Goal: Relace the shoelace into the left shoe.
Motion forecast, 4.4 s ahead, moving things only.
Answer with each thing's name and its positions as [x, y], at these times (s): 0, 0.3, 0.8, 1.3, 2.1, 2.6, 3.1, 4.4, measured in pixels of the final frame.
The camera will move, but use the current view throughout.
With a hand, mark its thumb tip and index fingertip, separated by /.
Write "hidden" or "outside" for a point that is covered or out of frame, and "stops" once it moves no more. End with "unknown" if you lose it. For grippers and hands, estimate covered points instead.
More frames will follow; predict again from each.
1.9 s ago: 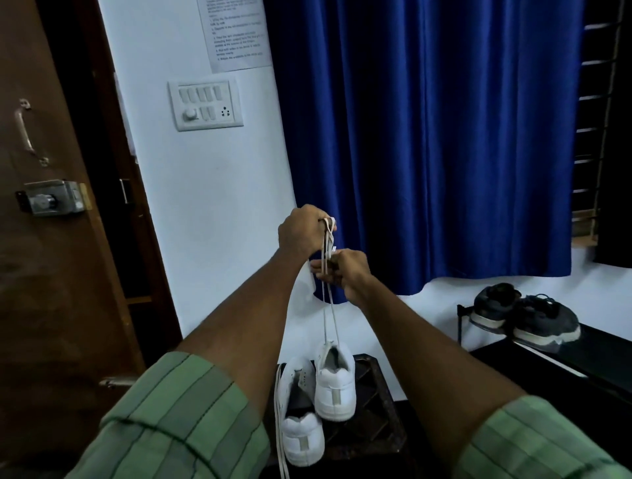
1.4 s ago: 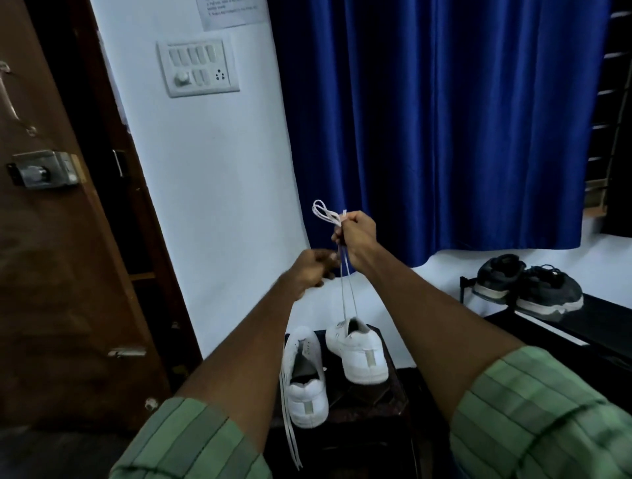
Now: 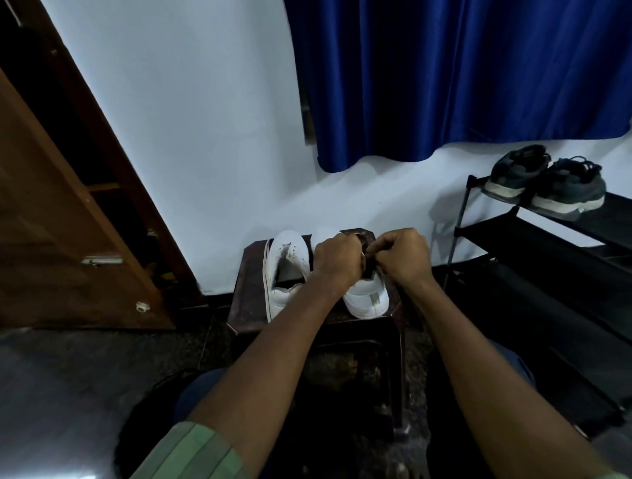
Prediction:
white sneaker: [355, 281] [354, 281] [325, 281] stops
white sneaker: [286, 272] [286, 272] [286, 272] [290, 287] [299, 287] stops
white shoelace: [266, 281] [266, 281] [266, 281] [265, 294] [268, 229] [300, 230] [325, 218] [290, 233]
left hand: [361, 262]/[352, 254] [340, 270]/[355, 267] [294, 231]/[301, 227] [255, 277]/[244, 270] [256, 239]/[256, 248] [296, 213]/[301, 226] [301, 233]/[310, 231] [295, 230]/[291, 223]
right hand: [379, 261]/[367, 255] [365, 266]/[357, 263] [319, 247]/[308, 234] [281, 261]/[281, 264] [301, 209]/[292, 219] [301, 240]/[292, 217] [353, 211]/[347, 195] [294, 232]/[295, 232]

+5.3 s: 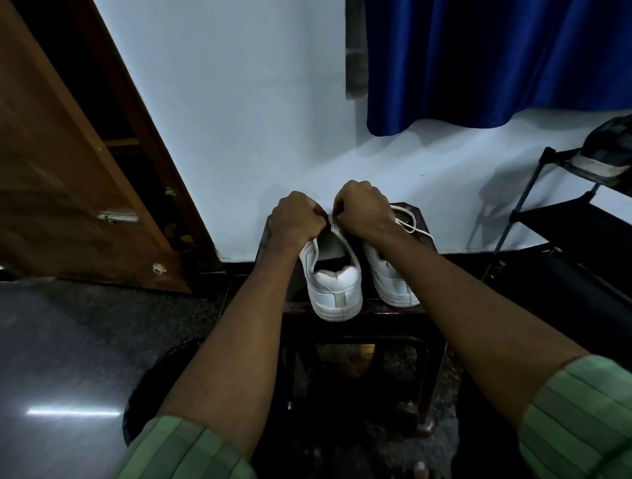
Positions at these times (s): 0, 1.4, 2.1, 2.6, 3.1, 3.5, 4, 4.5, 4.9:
white shoelace: [400, 219] [311, 220] [310, 221] [312, 220] [304, 217] [309, 221] [307, 215] [300, 207] [312, 210]
left hand: [319, 224]/[326, 219] [299, 233]/[308, 224] [302, 224]/[307, 224] [308, 224]/[312, 224] [281, 191]/[288, 198] [302, 227]/[300, 227] [290, 212]/[284, 211] [274, 161]/[282, 179] [309, 207]/[300, 216]
right hand: [346, 216]/[336, 215] [323, 220]/[325, 223] [318, 221]/[322, 224] [317, 226]/[317, 225] [325, 225]/[323, 224] [326, 225]/[321, 223] [322, 224]/[324, 214] stops

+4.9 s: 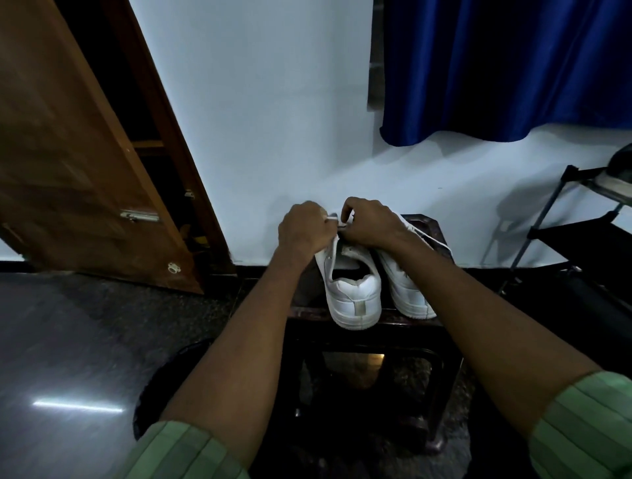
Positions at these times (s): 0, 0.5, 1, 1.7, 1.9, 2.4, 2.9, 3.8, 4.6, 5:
white shoelace: [332, 218] [323, 217] [318, 206] [320, 213] [324, 178] [335, 199] [334, 199] [333, 204] [336, 179] [354, 187]
left hand: [330, 214]/[319, 223] [331, 219]/[314, 214] [324, 201]/[314, 208] [325, 183]/[321, 206] [300, 173]/[304, 191] [313, 187]/[317, 209] [307, 189]/[315, 210] [321, 193]/[325, 213] [314, 184]/[314, 194] [361, 185]/[358, 201]
right hand: [338, 231]/[345, 222] [336, 229]/[355, 220] [338, 232]/[355, 226] [331, 211]/[327, 216] [350, 191]/[345, 194] [350, 185]/[350, 191] [352, 216]/[346, 188] [347, 194]/[341, 205] [348, 190]/[353, 181] [358, 191]/[358, 164]

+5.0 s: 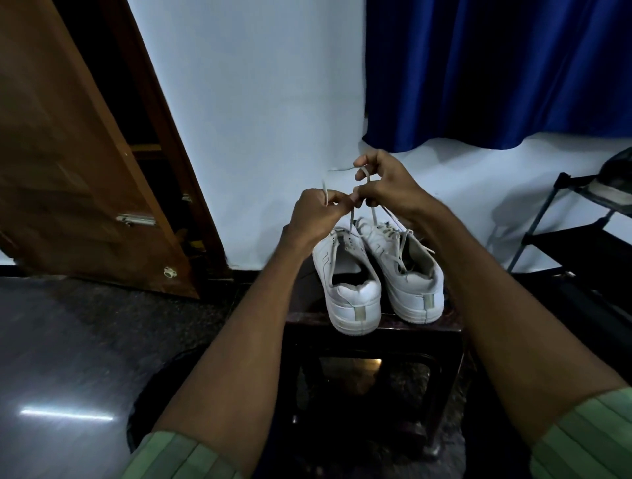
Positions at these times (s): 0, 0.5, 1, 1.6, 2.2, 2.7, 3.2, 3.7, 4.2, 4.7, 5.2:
white shoelace: [354, 193] [358, 192] [350, 212] [344, 202] [333, 208] [326, 194] [332, 207] [333, 204] [334, 206] [324, 198] [339, 186]
left hand: [360, 191]/[358, 206] [352, 192]/[353, 196] [353, 199]/[355, 213] [338, 200]/[332, 207] [331, 196]/[326, 202] [313, 191]/[319, 190] [327, 215]/[323, 200] [329, 216]/[328, 200] [334, 215]/[332, 200] [320, 215]/[326, 201] [334, 176]/[344, 202]
right hand: [358, 196]/[357, 170] [360, 207]/[359, 167] [357, 202]/[354, 143] [356, 204]/[350, 191] [340, 220]/[343, 207] [345, 205]/[348, 212] [339, 221]/[337, 206] [334, 221]/[339, 205] [337, 223]/[344, 196] [322, 210]/[321, 199] [348, 174]/[350, 175]

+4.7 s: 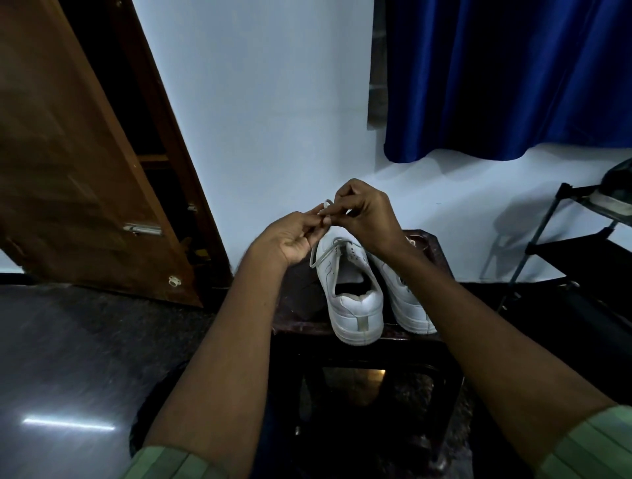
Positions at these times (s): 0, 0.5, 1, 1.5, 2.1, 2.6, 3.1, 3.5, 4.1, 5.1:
white shoelace: [327, 209] [342, 198] [342, 184] [342, 211] [333, 198] [330, 208] [347, 186] [344, 187] [370, 219] [335, 206]
left hand: [323, 226]/[329, 212] [336, 188]/[346, 214] [318, 189]/[319, 206] [330, 187]/[345, 213] [370, 260]/[350, 233] [366, 254]/[347, 249] [369, 259]/[349, 232] [369, 260]/[351, 233] [341, 227]/[346, 226] [304, 223]/[305, 228]
right hand: [325, 221]/[323, 211] [350, 186]/[352, 187] [369, 162]/[366, 188] [343, 178]/[362, 207] [328, 144]/[353, 175] [298, 143]/[329, 185] [349, 108]/[360, 157] [345, 105]/[355, 157] [397, 168]/[409, 200] [364, 190]/[357, 203]

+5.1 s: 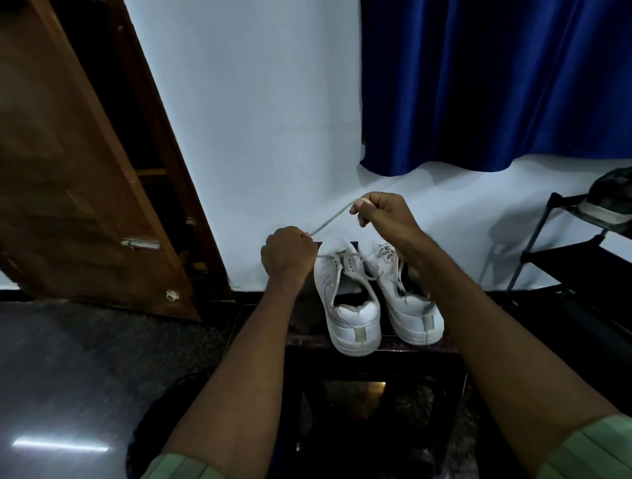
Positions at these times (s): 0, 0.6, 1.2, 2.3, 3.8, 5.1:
white shoelace: [332, 219] [339, 229] [334, 225] [339, 251] [345, 248] [344, 234]
left hand: [302, 236]/[303, 241] [332, 236]/[336, 221] [321, 225]/[324, 230] [331, 252]/[341, 250] [339, 258]/[348, 246] [342, 252]/[343, 217]
right hand: [360, 204]/[354, 216] [348, 220]/[349, 233] [346, 225]/[348, 241] [349, 278]/[358, 268] [359, 254]/[357, 254] [356, 250]/[370, 257]

